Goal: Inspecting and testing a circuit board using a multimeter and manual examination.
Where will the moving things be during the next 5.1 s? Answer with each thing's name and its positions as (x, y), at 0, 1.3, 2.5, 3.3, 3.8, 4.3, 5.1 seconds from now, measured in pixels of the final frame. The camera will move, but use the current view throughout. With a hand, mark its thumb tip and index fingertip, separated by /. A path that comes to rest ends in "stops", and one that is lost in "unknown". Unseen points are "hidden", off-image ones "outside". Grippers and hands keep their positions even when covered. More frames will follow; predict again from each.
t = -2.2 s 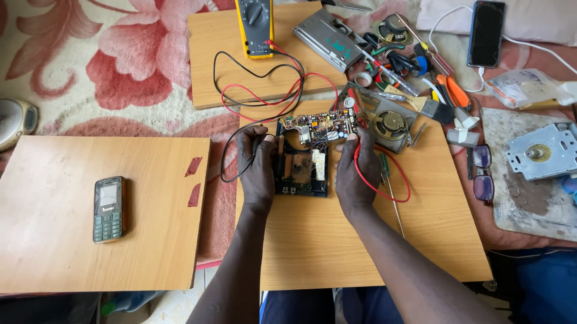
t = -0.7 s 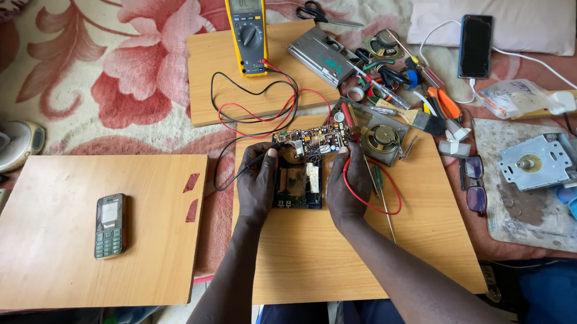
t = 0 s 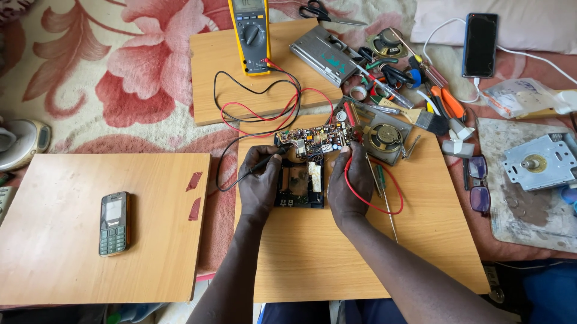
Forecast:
black multimeter probe with lead: (261, 163) (264, 163) (266, 162) (301, 165) (299, 156) stops
left hand: (276, 155)/(277, 152) (279, 155)/(280, 152) (282, 152)/(283, 148) (325, 153)/(317, 147) (325, 145)/(314, 141) (315, 145)/(310, 145) (306, 145)/(308, 142)

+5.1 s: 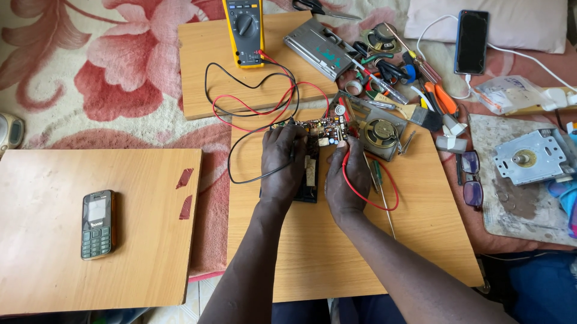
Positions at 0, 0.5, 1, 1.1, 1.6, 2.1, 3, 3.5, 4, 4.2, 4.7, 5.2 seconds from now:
black plastic radio casing: (308, 178) (308, 178) (308, 178) (308, 178) (308, 178) (308, 178) (308, 178) (308, 178) (308, 178) (296, 186) (299, 185) (303, 183)
black multimeter probe with lead: (294, 149) (292, 150) (294, 152) (295, 153) (301, 163) (293, 156) (282, 144) (281, 146) (259, 157) (265, 159) (267, 160) (261, 158)
left hand: (304, 140)/(305, 136) (305, 143)/(306, 140) (308, 152)/(306, 149) (306, 153)/(304, 150) (312, 158)/(311, 154) (305, 138)/(308, 141) (289, 140)/(298, 133) (287, 138)/(296, 133) (269, 152)/(275, 148) (283, 160)/(279, 152) stops
right hand: (343, 144)/(341, 143) (343, 144)/(342, 142) (345, 143)/(344, 140) (345, 143)/(344, 140) (333, 136)/(350, 133) (344, 136)/(353, 130) (336, 143)/(352, 127) (337, 147)/(351, 130) (340, 144)/(352, 130) (335, 142)/(347, 129) (344, 141)/(348, 134) (340, 141)/(345, 133)

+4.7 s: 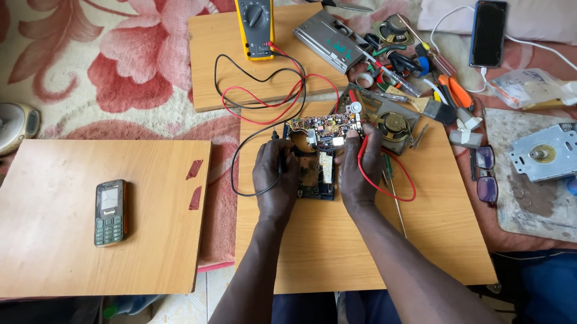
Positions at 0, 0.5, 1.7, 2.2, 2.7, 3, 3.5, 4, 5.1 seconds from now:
populated circuit board: (327, 129) (326, 129) (319, 137) (319, 141) (318, 149) (311, 144) (306, 141) (309, 147) (313, 148)
black plastic radio casing: (311, 171) (314, 169) (309, 166) (313, 163) (310, 168) (311, 162) (307, 158) (308, 151) (312, 150)
red multimeter probe with lead: (364, 144) (362, 143) (359, 149) (360, 151) (363, 158) (360, 159) (354, 156) (356, 157) (365, 160)
black multimeter probe with lead: (277, 151) (270, 150) (266, 136) (262, 142) (263, 143) (262, 143) (260, 143) stops
left hand: (289, 156)/(289, 143) (289, 152)/(286, 140) (284, 138)/(279, 130) (286, 146)/(278, 135) (285, 146)/(278, 135) (285, 142)/(278, 134) (290, 139)/(278, 133) (282, 140)/(274, 132) (280, 140)/(272, 133)
right hand: (354, 133)/(358, 126) (350, 133)/(355, 125) (342, 149)/(351, 138) (345, 149)/(348, 142) (349, 160)/(346, 152) (335, 156)/(343, 146) (335, 160)/(329, 149) (335, 160)/(331, 154) (347, 157)/(357, 134)

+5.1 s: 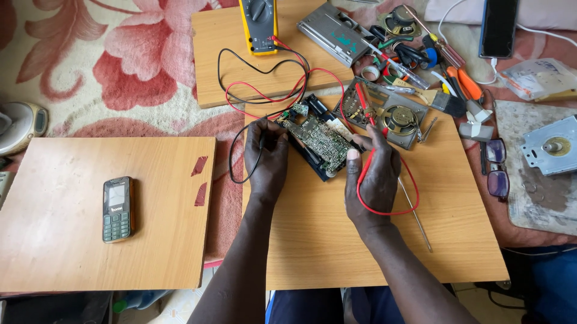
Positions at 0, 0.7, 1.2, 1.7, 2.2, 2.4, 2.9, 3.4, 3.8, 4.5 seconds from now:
red multimeter probe with lead: (372, 153) (388, 155) (383, 164) (351, 161) stops
right hand: (354, 150)/(364, 126) (375, 149)/(378, 139) (370, 163)/(362, 172) (307, 216)/(311, 231) (420, 137)/(431, 134) (407, 134)/(424, 127) (420, 134)/(427, 124) (417, 131)/(409, 119) (422, 126)/(412, 118) (426, 139)/(420, 122)

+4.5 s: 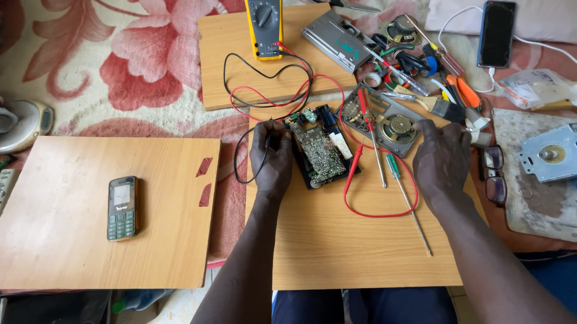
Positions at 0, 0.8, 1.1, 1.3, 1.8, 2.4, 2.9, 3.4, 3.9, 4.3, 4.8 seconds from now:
metal nail clipper: hidden (354, 109) (322, 108) (314, 109) (303, 116) (302, 120) (301, 121) (302, 121) (302, 120) stops
right hand: (426, 146)/(420, 129) (340, 118)/(363, 88) (308, 119)/(320, 87) (304, 122)/(307, 100) (294, 126)/(293, 111) (294, 130)/(290, 116) (295, 129)/(290, 114) (296, 130)/(291, 118) (294, 128)/(291, 115) (294, 128)/(290, 115) (295, 125)/(295, 111)

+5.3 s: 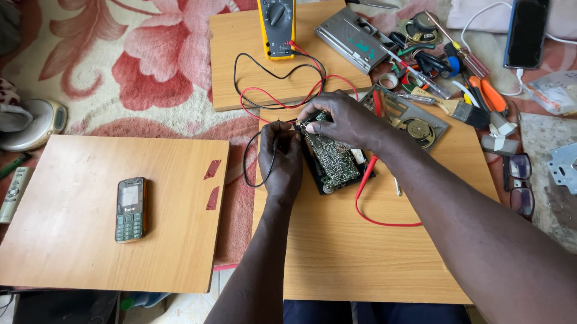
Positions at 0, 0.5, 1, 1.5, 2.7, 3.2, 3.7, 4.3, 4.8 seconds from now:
populated circuit board: (333, 157) (332, 159) (332, 158) (332, 158) (331, 156) (331, 156) (330, 155) (328, 150) (328, 142)
metal nail clipper: (307, 124) (306, 126) (305, 125) hidden (451, 168) (445, 171) stops
left hand: (297, 135)/(290, 126) (297, 134)/(289, 125) (296, 135)/(289, 125) (294, 137)/(288, 126) (286, 144)/(286, 131) (287, 139)/(288, 127) stops
right hand: (308, 128)/(301, 120) (303, 132)/(299, 124) (302, 131)/(299, 125) (304, 126)/(299, 121) (443, 166)/(452, 162) (376, 158)/(388, 146) (329, 173)/(357, 156) (329, 173)/(353, 153) (332, 154)/(351, 159)

